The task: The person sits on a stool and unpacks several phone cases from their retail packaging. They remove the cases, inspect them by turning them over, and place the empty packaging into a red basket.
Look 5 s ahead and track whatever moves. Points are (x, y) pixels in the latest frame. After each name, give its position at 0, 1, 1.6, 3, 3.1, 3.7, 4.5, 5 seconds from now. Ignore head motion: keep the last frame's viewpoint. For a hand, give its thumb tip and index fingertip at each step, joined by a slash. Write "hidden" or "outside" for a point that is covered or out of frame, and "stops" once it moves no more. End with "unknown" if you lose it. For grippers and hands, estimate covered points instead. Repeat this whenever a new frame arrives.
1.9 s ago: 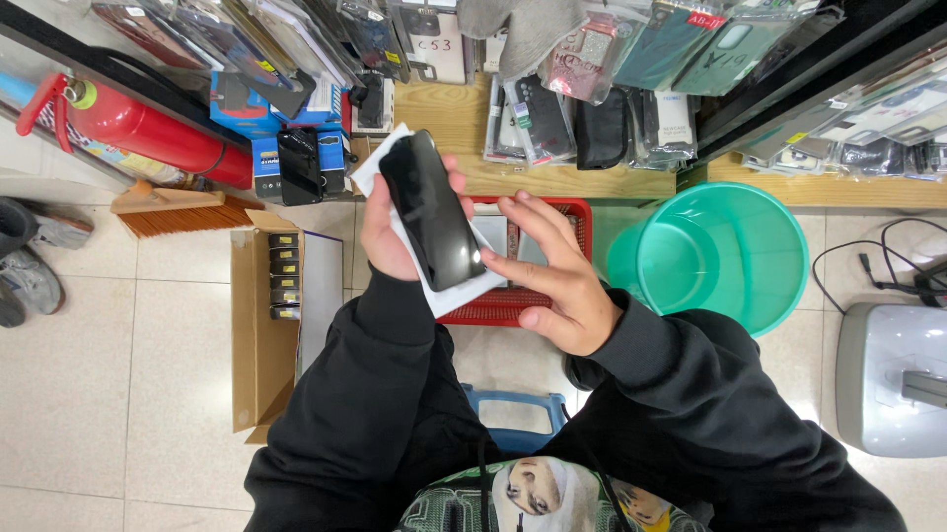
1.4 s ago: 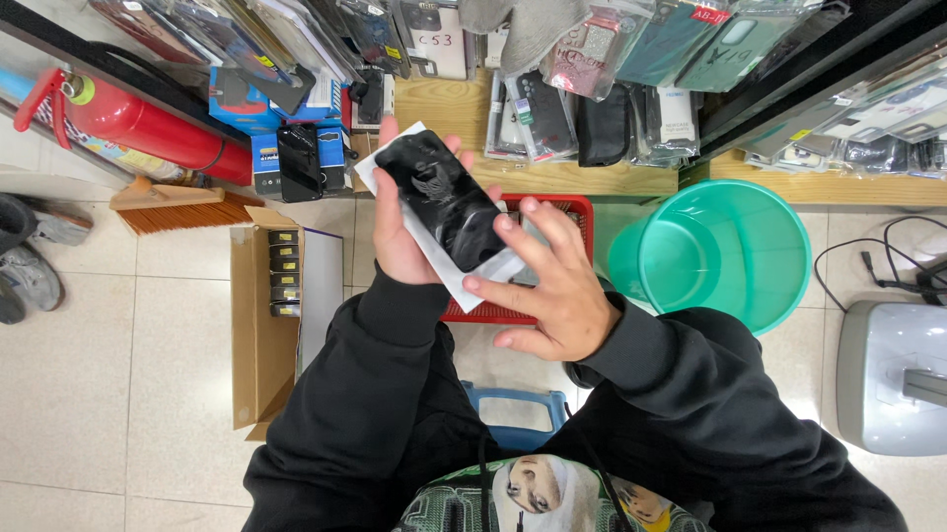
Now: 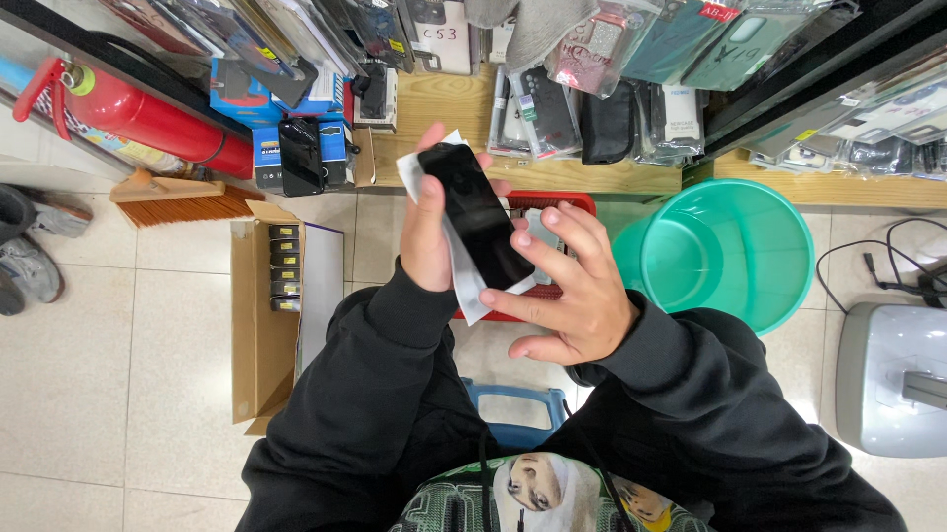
black screen protector with eagle logo: (476, 217) (548, 251) (602, 234) (606, 230) (608, 228) (606, 225) (605, 232) (588, 224)
white paper sleeve: (462, 251) (522, 238) (495, 245) (508, 245) (508, 246) (508, 244) (510, 246) (521, 244)
left hand: (429, 183)/(438, 133) (572, 284)/(531, 164) (524, 227)/(493, 159) (540, 237)/(522, 177) (538, 239)/(521, 177) (542, 239)/(525, 176) (541, 239)/(528, 176) (557, 244)/(531, 168)
right hand: (511, 361)/(482, 304) (555, 250)/(560, 172) (663, 173)/(600, 138) (675, 171)/(605, 140) (675, 168)/(607, 136) (672, 172)/(614, 135) (673, 185)/(613, 145) (649, 177)/(606, 133)

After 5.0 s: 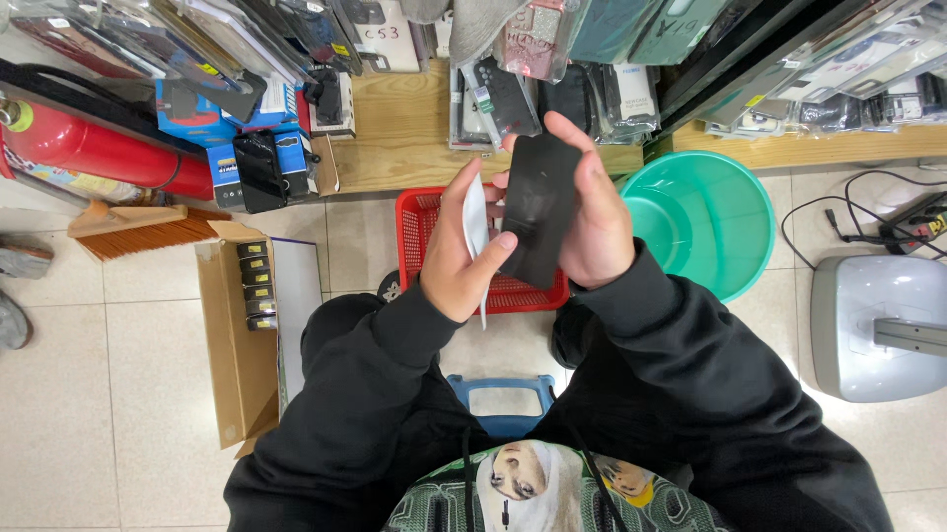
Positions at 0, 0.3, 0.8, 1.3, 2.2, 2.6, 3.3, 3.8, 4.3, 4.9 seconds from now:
black screen protector with eagle logo: (539, 210) (507, 217) (459, 213) (465, 227) (441, 215) (480, 247) (601, 227) (571, 232) (566, 239) (602, 187)
white paper sleeve: (476, 236) (486, 239) (445, 279) (449, 286) (443, 292) (464, 315) (489, 263) (493, 255) (502, 258) (508, 263)
left hand: (512, 233)/(479, 160) (514, 231)/(482, 158) (411, 194)/(508, 185) (420, 216)/(511, 206) (400, 189)/(479, 189) (435, 207)/(517, 227) (491, 218)/(485, 246) (500, 219)/(488, 241) (504, 239)/(493, 212) (512, 246)/(515, 245)
right hand: (589, 158)/(546, 118) (531, 196)/(523, 139) (580, 162)/(524, 143) (552, 174)/(519, 168) (482, 303)/(460, 228) (552, 240)/(513, 152) (675, 177)/(555, 161) (594, 233)/(529, 186) (591, 228)/(518, 192) (690, 134)/(578, 106)

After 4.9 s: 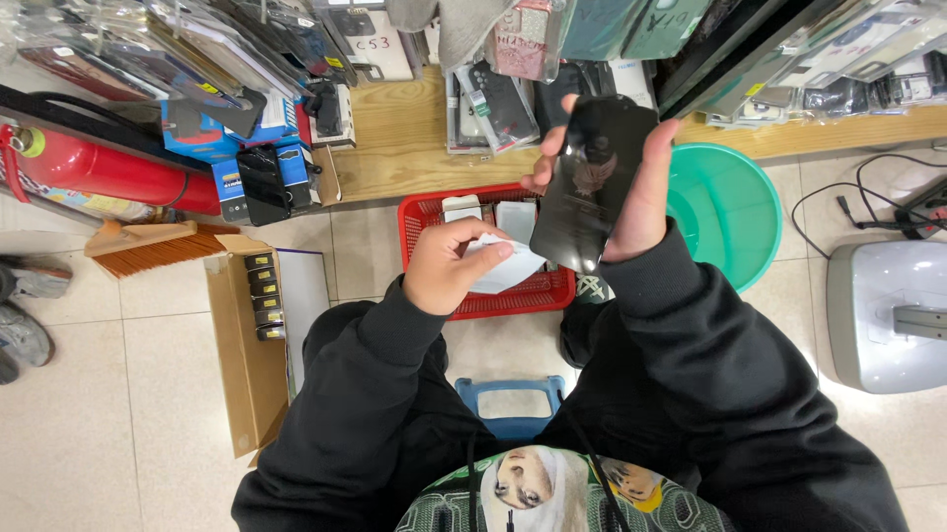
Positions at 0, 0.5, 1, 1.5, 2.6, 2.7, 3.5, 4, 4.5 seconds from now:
black screen protector with eagle logo: (592, 183) (567, 200) (567, 191) (556, 193) (490, 209) (489, 202) hidden hidden hidden
white paper sleeve: (505, 263) (513, 288) (517, 301) (521, 299) (493, 279) (485, 272) (480, 271) (485, 253) (482, 253)
left hand: (508, 247)/(511, 245) (520, 271)/(521, 269) (528, 271)/(526, 271) (534, 274)/(523, 275) (499, 226)/(483, 230) (488, 220)/(475, 222) (475, 209)/(471, 198) (499, 232)/(487, 223) (501, 228)/(488, 218)
right hand: (676, 126)/(564, 104) (633, 141)/(535, 115) (634, 129)/(548, 99) (617, 128)/(535, 106) (505, 218)/(481, 194) (494, 240)/(483, 186) (490, 246)/(484, 220) (493, 219)/(491, 196) (493, 221)/(492, 207)

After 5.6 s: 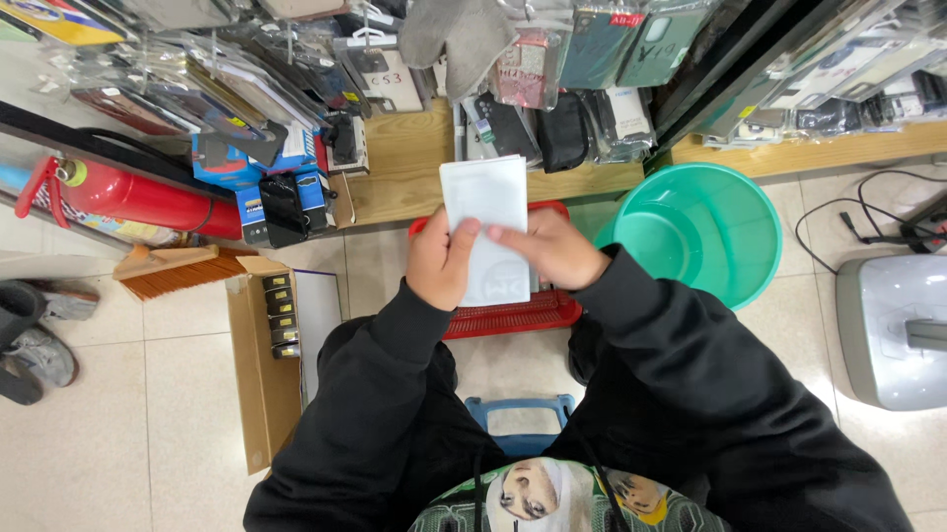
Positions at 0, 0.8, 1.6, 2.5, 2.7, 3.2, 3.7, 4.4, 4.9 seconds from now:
white paper sleeve: (487, 231) (494, 244) (482, 256) (475, 249) (475, 250) stops
second white paper sleeve: hidden hidden (539, 213) (539, 213) (539, 213) (539, 213) (535, 221) (550, 237) (512, 169)
left hand: (476, 211)/(472, 224) (488, 222)/(482, 216) (468, 260)/(465, 241) (498, 263)/(465, 243) (496, 264)/(466, 243) (547, 262)/(518, 241) (529, 273)/(509, 244) (524, 268)/(522, 267) (466, 189)/(463, 184)
right hand: (493, 233)/(495, 256) (547, 150)/(538, 175) (579, 151)/(577, 176) (578, 169)/(578, 182) (576, 169)/(575, 179) (564, 170)/(564, 179) (562, 175)/(556, 183) (552, 172)/(547, 174) (505, 200)/(501, 223)

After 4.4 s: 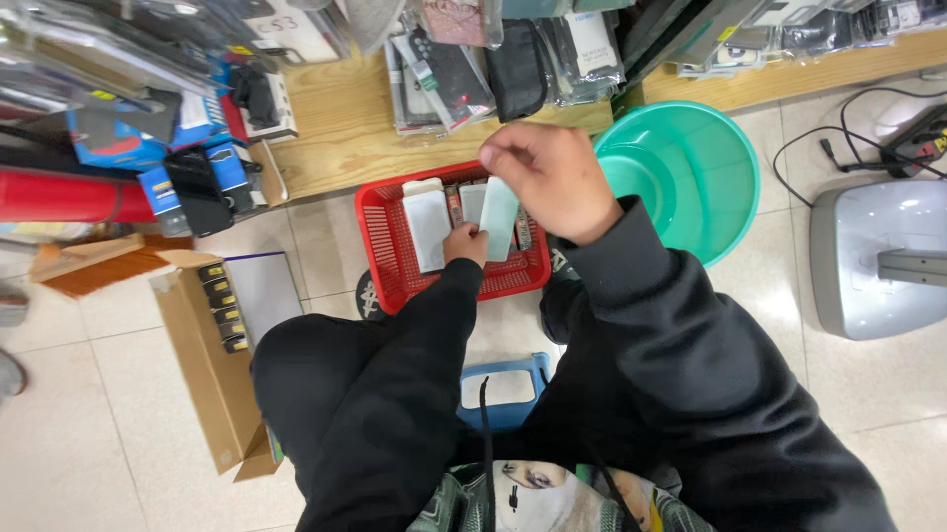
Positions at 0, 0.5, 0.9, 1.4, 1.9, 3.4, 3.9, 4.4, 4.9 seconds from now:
second white paper sleeve: (499, 219) (301, 315) hidden hidden hidden hidden hidden hidden hidden
second black screen protector with eagle logo: hidden hidden hidden hidden hidden (284, 115) (450, 233) (473, 221) (470, 232)
left hand: (484, 234)/(483, 233) (382, 183)/(379, 176) (261, 230)/(407, 195) (251, 219)/(403, 211) (273, 195)/(403, 176) (270, 207)/(395, 204) (415, 278)/(510, 304) (441, 313)/(523, 301) (453, 329)/(522, 300)
right hand: (488, 151)/(482, 153) (431, 194)/(431, 221) (395, 303)/(399, 320) (363, 291)/(362, 286) (379, 305)/(383, 309) (413, 282)/(411, 284) (504, 244)/(412, 183) (534, 205)/(446, 167) (529, 210)/(443, 178)

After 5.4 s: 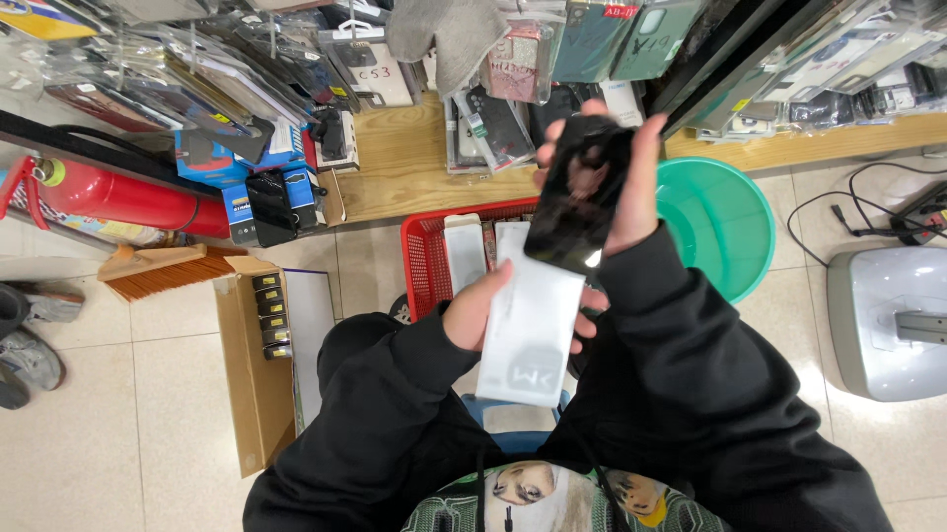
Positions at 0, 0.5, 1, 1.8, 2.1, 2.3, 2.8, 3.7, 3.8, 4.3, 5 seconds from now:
second white paper sleeve: (530, 318) (491, 299) (462, 290) (450, 284) (414, 262) (399, 258) (431, 269) (401, 268) (413, 274) (465, 303) (417, 281)
second black screen protector with eagle logo: (580, 194) (499, 282) (475, 268) (463, 262) (425, 242) (412, 234) (450, 253) (415, 240) (425, 246) (478, 280) (431, 248)
left hand: (508, 263)/(594, 280) (461, 232)/(527, 229) (432, 223)/(497, 214) (420, 219)/(474, 207) (372, 198)/(453, 184) (357, 203)/(414, 173) (407, 216)/(463, 197) (364, 209)/(442, 187) (369, 207)/(453, 189) (447, 253)/(496, 233) (381, 213)/(465, 201)
right hand: (658, 120)/(588, 110) (538, 186)/(480, 209) (500, 259)/(481, 178) (487, 299)/(452, 220) (464, 365)/(419, 300) (462, 363)/(418, 324) (524, 219)/(513, 227) (451, 381)/(405, 331) (456, 364)/(410, 314) (509, 289)/(471, 232) (453, 379)/(407, 335)

